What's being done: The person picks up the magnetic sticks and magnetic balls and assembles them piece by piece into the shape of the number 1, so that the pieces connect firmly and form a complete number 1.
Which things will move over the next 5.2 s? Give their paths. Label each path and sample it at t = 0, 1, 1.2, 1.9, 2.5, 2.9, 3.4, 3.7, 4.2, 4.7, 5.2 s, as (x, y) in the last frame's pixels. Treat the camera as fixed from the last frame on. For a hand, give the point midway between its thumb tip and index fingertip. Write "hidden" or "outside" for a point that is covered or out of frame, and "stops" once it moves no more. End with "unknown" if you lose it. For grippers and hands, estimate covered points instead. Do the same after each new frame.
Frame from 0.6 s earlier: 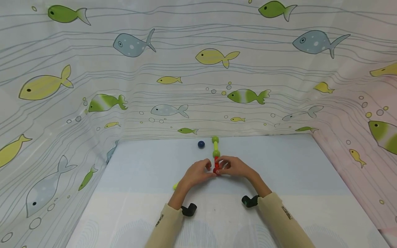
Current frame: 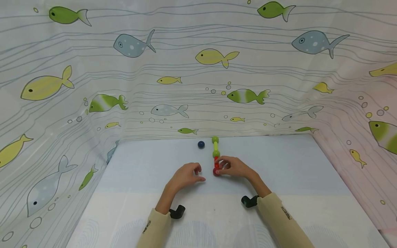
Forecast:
lime-yellow magnetic stick: hidden (181, 184) (181, 184) (181, 184) (198, 182) (207, 180) (211, 179) (212, 178) (214, 180) (217, 182) (218, 182)
left hand: (199, 177) (179, 186) (177, 188) (179, 188) (195, 187) (204, 184) (208, 183) (209, 181) (211, 182) (213, 182) (211, 178)

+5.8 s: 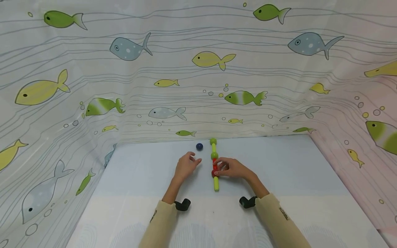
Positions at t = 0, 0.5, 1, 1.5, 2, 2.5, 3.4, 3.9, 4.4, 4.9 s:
dark blue magnetic ball: (199, 147) (199, 147) (199, 147) (199, 146) (201, 150) (202, 154) (203, 171) (206, 184) (212, 192) (215, 193)
left hand: (194, 158) (194, 148) (195, 147) (196, 146) (197, 149) (199, 154) (200, 172) (204, 185) (209, 194) (211, 196)

